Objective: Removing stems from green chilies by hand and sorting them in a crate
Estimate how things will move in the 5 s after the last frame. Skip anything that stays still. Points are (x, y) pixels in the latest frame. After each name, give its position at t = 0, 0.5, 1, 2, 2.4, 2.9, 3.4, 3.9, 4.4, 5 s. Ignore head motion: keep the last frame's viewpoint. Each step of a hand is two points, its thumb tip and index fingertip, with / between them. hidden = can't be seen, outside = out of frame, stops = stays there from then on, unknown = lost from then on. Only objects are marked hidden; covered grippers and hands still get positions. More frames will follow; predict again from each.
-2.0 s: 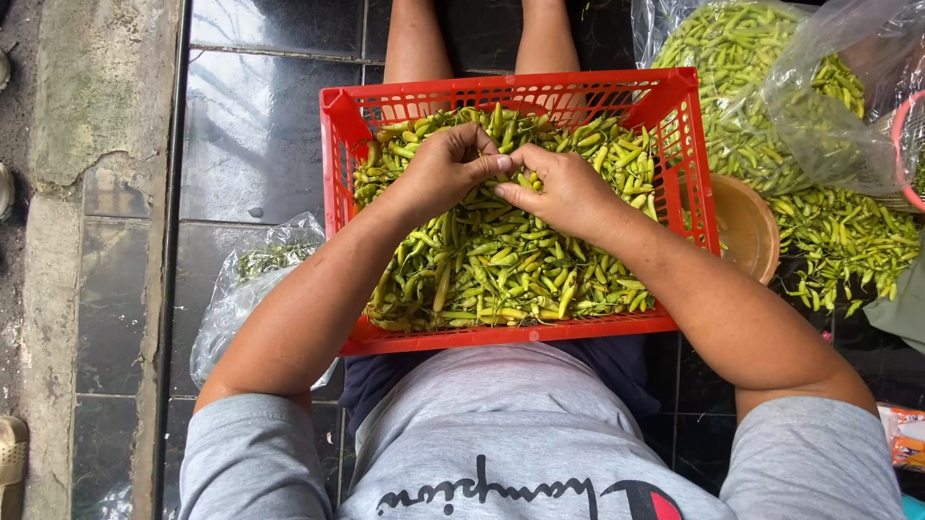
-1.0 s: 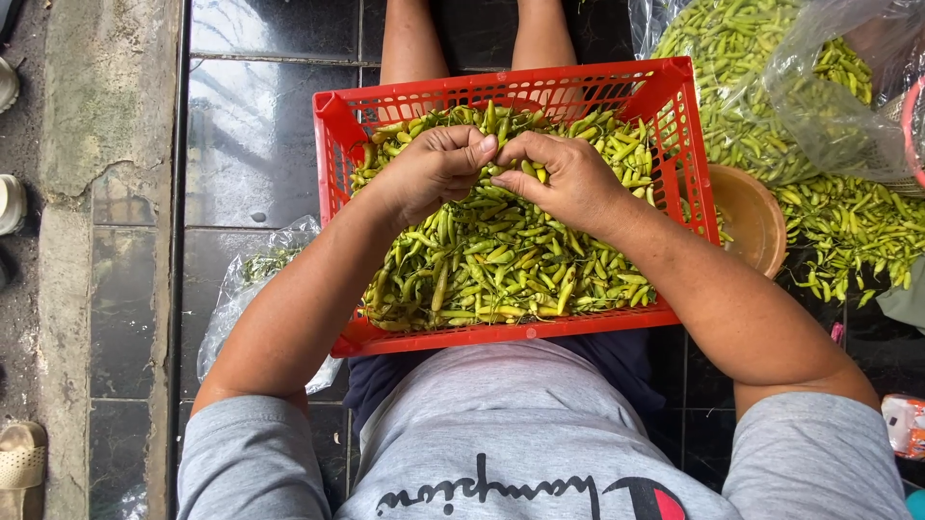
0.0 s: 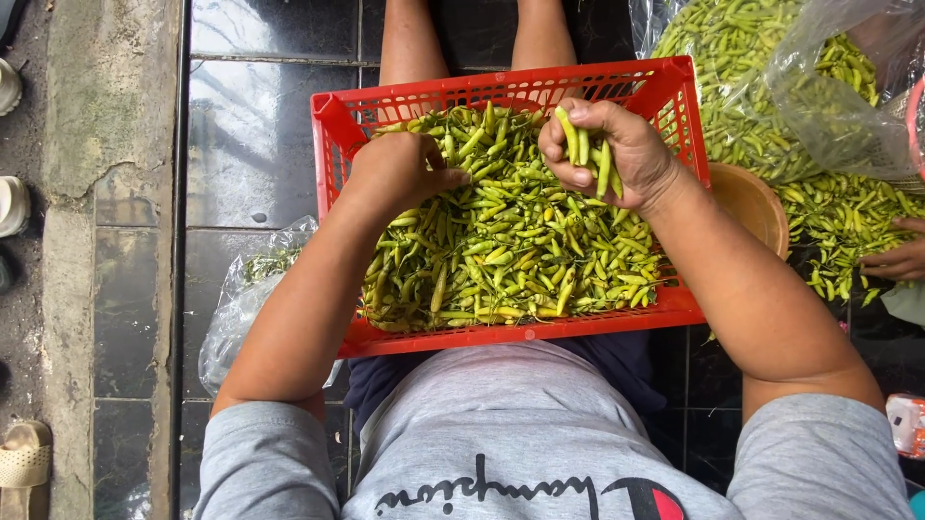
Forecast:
handful of green chilies: (588, 152) (561, 170) (554, 177) (578, 223) (573, 222) (768, 165) hidden hidden hidden hidden
left hand: (464, 181)/(435, 174) (475, 175)/(469, 176) (504, 185)/(497, 188) (450, 179)/(453, 173) (462, 190)/(459, 185) (482, 184)/(463, 189) (486, 189)/(483, 184) (493, 180)/(488, 177) (494, 178)/(496, 175) (460, 136)/(459, 147)
right hand: (575, 119)/(565, 136) (528, 147)/(522, 141) (531, 135)/(531, 154) (575, 236)/(573, 214) (573, 229)/(567, 207) (744, 169)/(737, 148) (746, 239)/(762, 208) (531, 150)/(526, 114) (517, 156)/(516, 164) (522, 154)/(535, 159)

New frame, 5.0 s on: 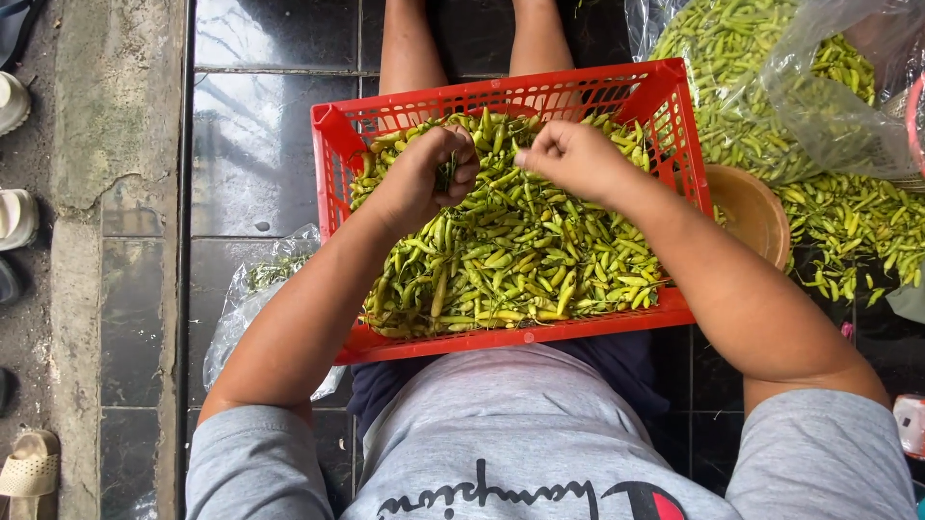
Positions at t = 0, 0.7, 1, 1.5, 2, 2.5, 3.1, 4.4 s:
handful of green chilies: (523, 156) (517, 173) (517, 193) (522, 182) (520, 181) (518, 180) (548, 161) (543, 163)
left hand: (460, 141)/(460, 152) (517, 185)/(509, 181) (510, 174)/(506, 181) (491, 158)/(480, 175) (466, 155)/(475, 156) (509, 175)/(500, 186) (487, 151)/(484, 158) (501, 173)/(497, 176)
right hand: (524, 157)/(537, 161) (525, 184)/(509, 167) (514, 189)/(512, 160) (522, 186)/(518, 172) (535, 204)/(536, 192) (521, 199)/(529, 179) (538, 148)/(532, 141) (525, 174)/(521, 170)

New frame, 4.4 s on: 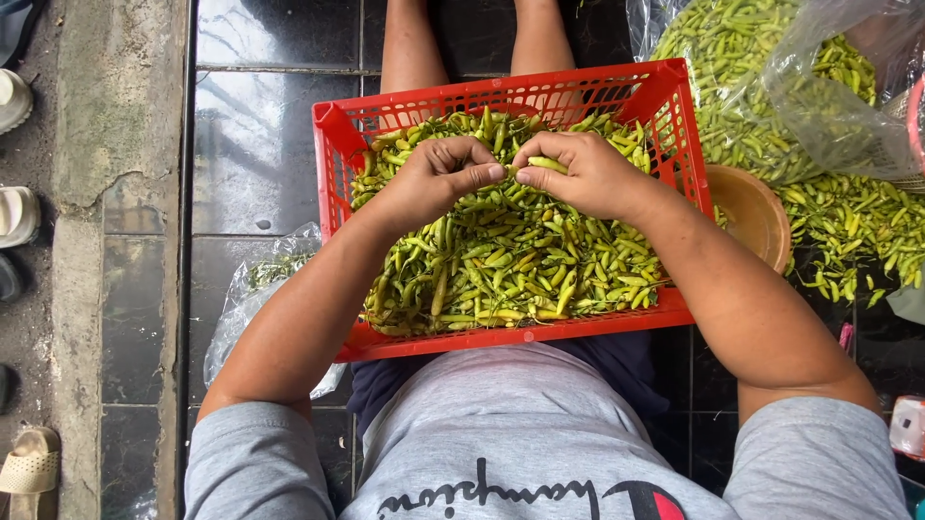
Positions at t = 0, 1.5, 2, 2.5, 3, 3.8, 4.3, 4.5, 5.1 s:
handful of green chilies: (543, 165) (536, 160) (530, 166) (539, 153) (562, 163) (552, 168) (548, 178) (545, 178) (580, 142)
left hand: (501, 175)/(497, 178) (492, 166)/(505, 173) (491, 171)/(505, 183) (502, 160)/(494, 179) (467, 150)/(485, 157) (514, 182)/(517, 192) (508, 184)/(513, 180) (504, 182)/(508, 177) (470, 147)/(471, 156)
right hand: (525, 176)/(521, 171) (528, 164)/(520, 154) (525, 170)/(517, 165) (531, 158)/(525, 147) (530, 144)/(533, 150) (529, 155)/(532, 151) (532, 150)/(533, 158) (531, 147)/(533, 155) (570, 114)/(577, 114)

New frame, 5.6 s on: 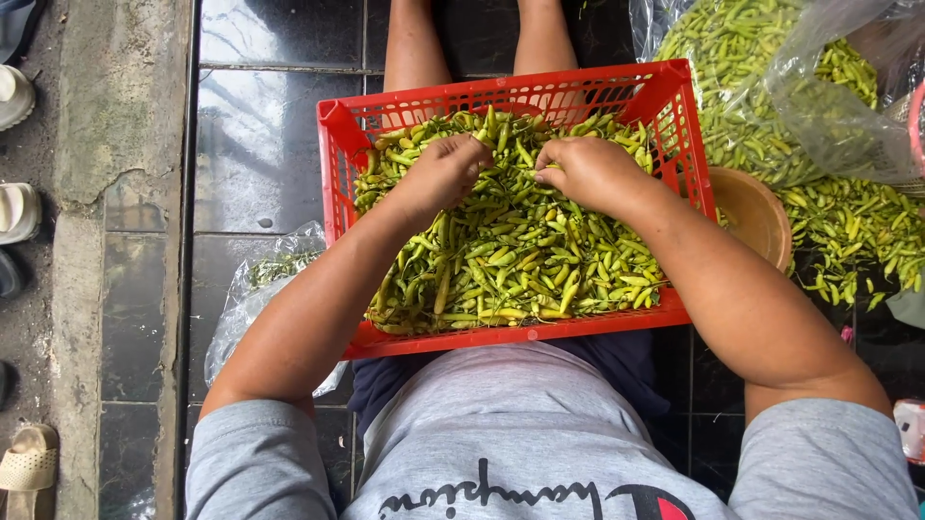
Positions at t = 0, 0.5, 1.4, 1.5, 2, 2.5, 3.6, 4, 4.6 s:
handful of green chilies: (551, 168) (530, 172) (537, 177) (523, 188) (548, 165) (530, 185) (541, 167) (550, 172) (540, 174)
left hand: (482, 154)/(488, 165) (502, 169)/(494, 176) (464, 144)/(475, 140) (470, 149)/(481, 145) (506, 179)/(497, 200) (495, 175)/(492, 193) (511, 178)/(508, 181) (516, 178)/(514, 177) (448, 144)/(453, 135)
right hand: (544, 175)/(546, 169) (524, 177)/(522, 166) (523, 174)/(512, 175) (508, 189)/(507, 186) (525, 174)/(518, 175) (515, 194)/(513, 190) (527, 149)/(524, 154) (531, 144)/(527, 150) (518, 175)/(505, 175)

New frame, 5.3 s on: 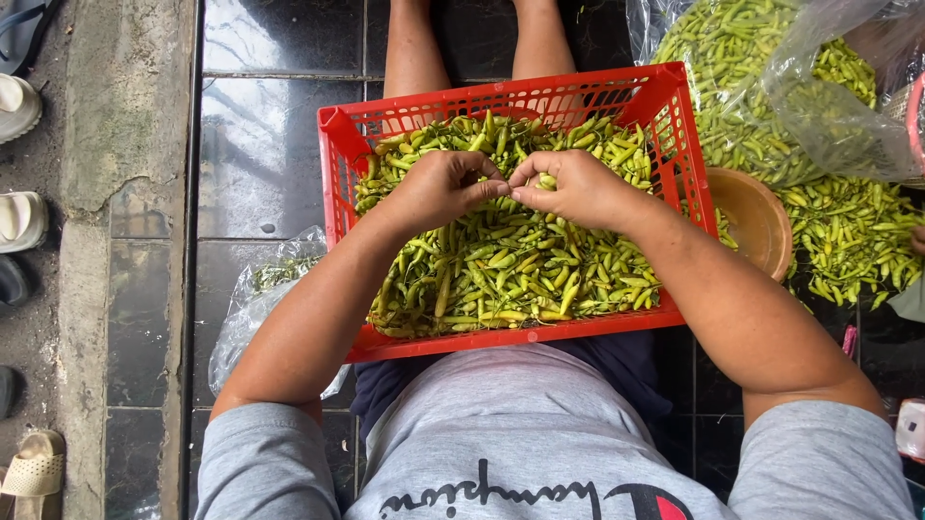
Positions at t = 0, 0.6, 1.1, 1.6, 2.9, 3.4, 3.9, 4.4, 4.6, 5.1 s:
bunch of chili stems: hidden hidden (454, 156) (461, 169) hidden (462, 178) hidden hidden hidden hidden
left hand: (502, 193)/(497, 188) (480, 131)/(485, 162) (469, 125)/(471, 149) (472, 155)/(485, 149) (504, 169)/(508, 193) (477, 161)/(488, 164) (516, 182)/(485, 195) (508, 178)/(501, 186) (508, 172)/(502, 180) (497, 155)/(491, 171)
right hand: (521, 198)/(515, 189) (541, 160)/(532, 165) (522, 188)/(509, 187) (522, 222)/(521, 220) (534, 160)/(527, 154) (520, 193)/(511, 194) (520, 194)/(525, 184) (516, 192)/(523, 179) (517, 186)/(524, 173) (510, 179)/(514, 168)

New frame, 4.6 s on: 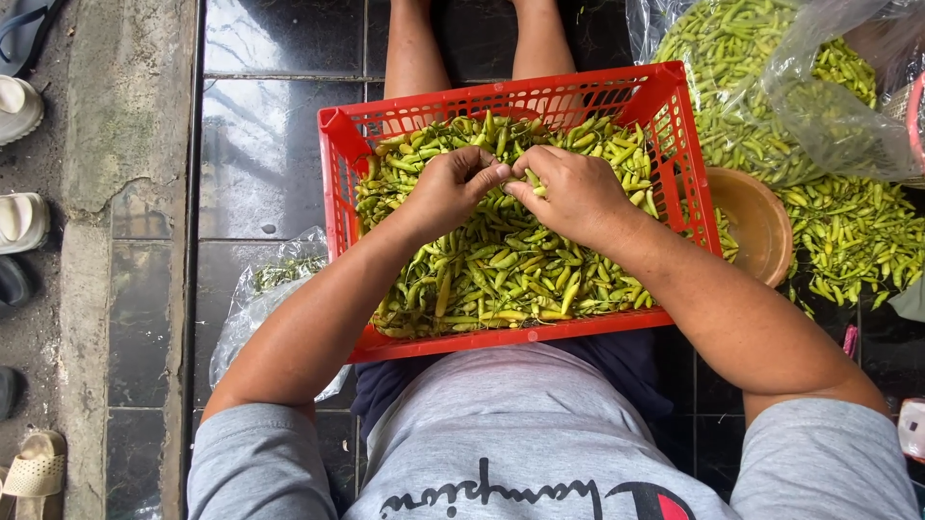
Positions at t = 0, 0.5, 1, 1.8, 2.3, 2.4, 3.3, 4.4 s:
handful of green chilies: (535, 182) (541, 169) (551, 186) (556, 186) (555, 191) (555, 194) (553, 182) (531, 197)
bunch of chili stems: hidden hidden (444, 168) hidden hidden hidden (462, 173) hidden
left hand: (508, 173)/(502, 181) (497, 155)/(490, 171) (452, 136)/(455, 145) (514, 177)/(514, 201) (515, 190)/(516, 200) (516, 194)/(516, 202) (478, 149)/(478, 160) (497, 192)/(493, 190)
right hand: (517, 186)/(524, 174) (510, 179)/(513, 168) (532, 178)/(517, 181) (526, 178)/(529, 169) (526, 161)/(528, 171) (525, 166)/(526, 177) (523, 154)/(530, 155) (526, 195)/(519, 184)

